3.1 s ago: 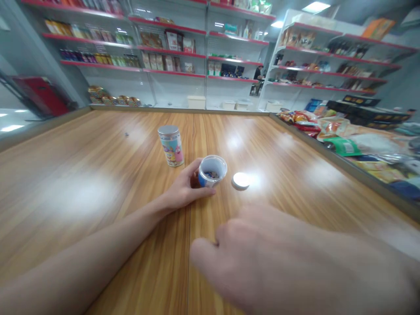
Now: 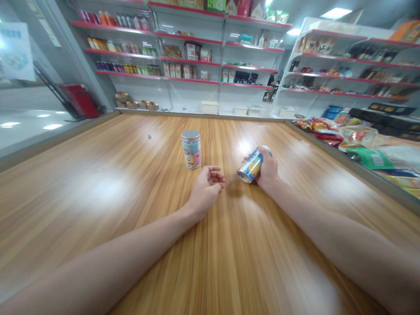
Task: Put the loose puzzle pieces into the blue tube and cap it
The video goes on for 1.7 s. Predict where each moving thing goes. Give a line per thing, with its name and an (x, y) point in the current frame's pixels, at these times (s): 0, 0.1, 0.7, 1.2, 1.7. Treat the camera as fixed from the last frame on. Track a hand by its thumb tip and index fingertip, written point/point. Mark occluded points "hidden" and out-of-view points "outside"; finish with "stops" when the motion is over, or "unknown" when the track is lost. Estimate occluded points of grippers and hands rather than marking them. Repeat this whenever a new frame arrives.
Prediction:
blue puzzle tube: (253, 165) (250, 175) (250, 166) (236, 166) (248, 159)
round silver lid: (265, 151) (265, 152) (263, 153) (240, 150) (255, 143)
pink and teal cartoon tube: (192, 150) (192, 150) (192, 150) (204, 154) (203, 149)
left hand: (221, 189)/(219, 173) (221, 189)/(219, 173) (204, 176)/(203, 166) (210, 168)/(202, 158) (214, 166)/(206, 156)
right hand: (255, 148)/(253, 152) (250, 152)/(246, 161) (249, 156)/(256, 148) (227, 175)/(230, 167) (233, 166)/(239, 161)

